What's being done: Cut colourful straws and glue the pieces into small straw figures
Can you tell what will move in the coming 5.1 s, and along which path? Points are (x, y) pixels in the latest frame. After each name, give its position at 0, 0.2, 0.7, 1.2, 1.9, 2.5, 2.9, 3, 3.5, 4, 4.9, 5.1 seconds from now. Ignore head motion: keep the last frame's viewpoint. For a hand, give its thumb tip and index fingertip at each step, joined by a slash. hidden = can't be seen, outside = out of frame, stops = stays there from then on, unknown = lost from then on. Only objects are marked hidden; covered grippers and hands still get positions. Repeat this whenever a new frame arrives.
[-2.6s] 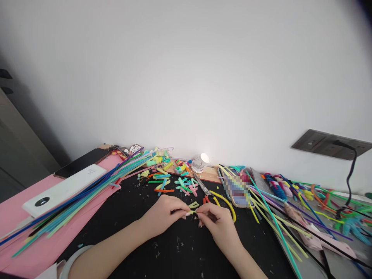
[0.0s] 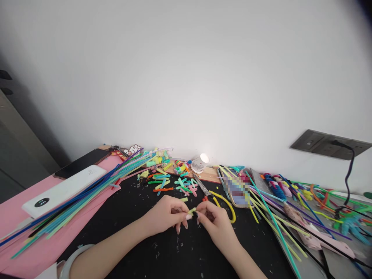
short light green fuzzy straw piece: (192, 211) (191, 218) (194, 209) (196, 208) (196, 208) (191, 220) (193, 216) (193, 216) (193, 218) (192, 218) (180, 191) (177, 189)
left hand: (191, 215)/(189, 221) (192, 223)/(190, 226) (189, 199)/(187, 216) (191, 207)/(186, 215) (190, 208)/(185, 216) (194, 221)/(190, 227) (193, 221)/(189, 225) (194, 221)/(190, 225) (193, 224)/(187, 227) (194, 227)/(192, 226) (181, 192)/(182, 196) (180, 189)/(180, 194)
right hand: (198, 211)/(198, 215) (196, 215)/(200, 226) (206, 206)/(210, 219) (206, 205)/(207, 217) (207, 201)/(207, 216) (198, 212)/(200, 226) (200, 211)/(200, 220) (200, 211)/(201, 223) (199, 211)/(199, 221) (202, 211)/(201, 218) (219, 214)/(219, 207) (215, 209)/(219, 208)

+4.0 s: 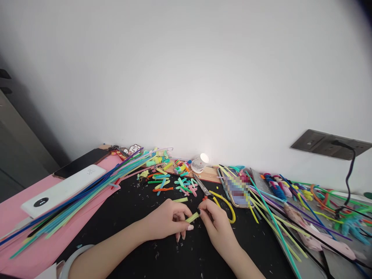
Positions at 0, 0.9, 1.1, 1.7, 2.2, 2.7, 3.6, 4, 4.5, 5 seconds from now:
red and yellow scissors: (208, 195) (208, 198) (209, 196) (207, 202) (207, 202) (203, 206) (203, 210) (204, 210) (208, 206) (211, 199)
short light green fuzzy straw piece: (192, 218) (179, 191) (177, 189) (181, 198) (180, 193) (178, 191) (178, 195) (178, 197) (181, 195) (181, 193)
left hand: (193, 227)/(192, 226) (180, 192)/(181, 196) (179, 189)/(180, 194) (185, 194)/(182, 200) (183, 192)/(181, 198) (181, 190)/(178, 196) (180, 197)/(179, 202) (181, 198)/(179, 204) (181, 197)/(178, 204) (183, 196)/(181, 202)
right hand: (201, 211)/(201, 218) (219, 214)/(218, 207) (215, 209)/(219, 208) (202, 208)/(214, 212) (203, 210)/(214, 213) (203, 216)/(212, 214) (211, 220)/(216, 219) (213, 222)/(217, 221) (210, 213)/(220, 215) (210, 204)/(213, 202)

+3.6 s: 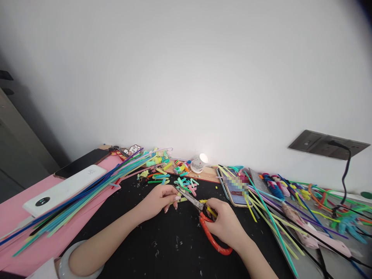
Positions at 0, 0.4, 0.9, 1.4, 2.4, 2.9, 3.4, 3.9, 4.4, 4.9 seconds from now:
red and yellow scissors: (202, 209) (203, 209) (207, 205) (210, 198) (206, 195) stops
short light green fuzzy straw piece: (177, 195) (178, 196) (180, 194) (181, 193) (193, 206) (195, 203) (193, 208) stops
short light green fuzzy straw piece: (183, 199) (183, 199) (183, 199) (183, 199) (183, 199) (182, 202) (192, 204) (186, 194) (192, 204) (191, 206)
left hand: (180, 196)/(179, 202) (180, 197)/(178, 203) (181, 196)/(177, 203) (182, 195)/(180, 201) (180, 195)/(184, 197) (177, 200)/(181, 202) (186, 207)/(188, 206) (183, 195)/(181, 195) (188, 202)/(189, 201) (189, 206)/(191, 205)
right hand: (210, 219)/(215, 218) (212, 221)/(216, 219) (209, 212)/(219, 214) (209, 203)/(212, 201) (203, 205)/(201, 210) (204, 202)/(203, 204) (201, 205)/(200, 206) (202, 204)/(203, 206) stops

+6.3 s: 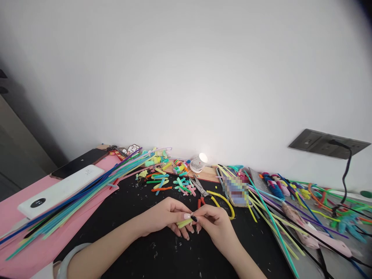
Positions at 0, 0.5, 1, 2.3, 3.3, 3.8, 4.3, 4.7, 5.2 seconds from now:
red and yellow scissors: (205, 195) (205, 195) (205, 195) (209, 192) (203, 207) (199, 210) stops
short light green fuzzy straw piece: (185, 224) (183, 231) (190, 214) (175, 187) (174, 186) (176, 188) (176, 190) (177, 191) (179, 192)
short light green fuzzy straw piece: (184, 222) (182, 230) (190, 213) (175, 185) (172, 184) (175, 186) (176, 189) stops
left hand: (192, 215)/(195, 223) (192, 226)/(191, 237) (189, 210)/(191, 224) (175, 187)/(170, 198) (174, 185)/(172, 198) (175, 187)/(172, 201) (177, 188)/(174, 202) stops
right hand: (194, 216)/(192, 220) (192, 220)/(189, 225) (200, 209)/(195, 208) (210, 204)/(216, 198) (201, 217)/(208, 216) (198, 222)/(206, 219) (196, 221)/(208, 222) (203, 218)/(210, 224) (207, 218)/(210, 225)

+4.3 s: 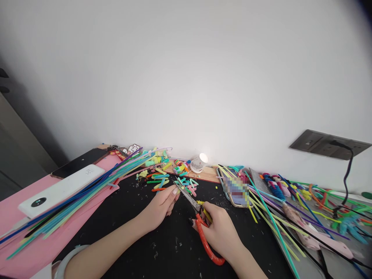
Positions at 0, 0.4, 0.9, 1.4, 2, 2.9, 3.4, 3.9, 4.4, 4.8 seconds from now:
red and yellow scissors: (200, 211) (201, 212) (202, 211) (207, 196) (206, 196) (201, 199) (203, 207) (200, 209) (200, 211) (200, 213)
right hand: (197, 222)/(208, 223) (203, 219)/(210, 225) (208, 219)/(211, 225) (212, 205)/(212, 199) (212, 209)/(214, 201) (203, 211)/(208, 209) (200, 217)/(211, 218) (199, 221)/(208, 219) (199, 222)/(210, 221) (199, 221)/(211, 223)

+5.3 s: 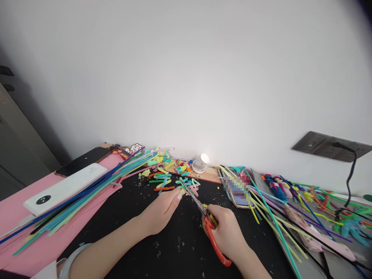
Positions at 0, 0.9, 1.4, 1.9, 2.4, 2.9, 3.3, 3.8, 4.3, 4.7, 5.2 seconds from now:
red and yellow scissors: (205, 213) (203, 213) (203, 214) (206, 213) (211, 197) (210, 194) stops
short light green fuzzy straw piece: (182, 193) (182, 195) (183, 195) (183, 195) (182, 193) (189, 203) (194, 217) (195, 211) (194, 211) (194, 212) (191, 205)
short light green fuzzy straw piece: (181, 191) (182, 195) (182, 195) (182, 194) (182, 191) (189, 201) (193, 216) (194, 208) (189, 203) stops
left hand: (181, 194)/(176, 207) (184, 195)/(181, 209) (183, 196)/(184, 208) (183, 196)/(178, 209) (183, 194)/(177, 207) (187, 204)/(182, 216) (191, 219)/(188, 226) (197, 216)/(200, 201) (197, 205)/(190, 222) (197, 206)/(192, 222) (197, 208)/(198, 213)
right hand: (212, 221)/(217, 225) (203, 227)/(211, 223) (203, 227)/(214, 224) (201, 224)/(216, 224) (213, 205)/(217, 207) (209, 207)/(206, 198) (196, 213)/(199, 221) (205, 205)/(206, 210) (200, 207)/(200, 213) (197, 216)/(201, 214) (197, 215)/(199, 219)

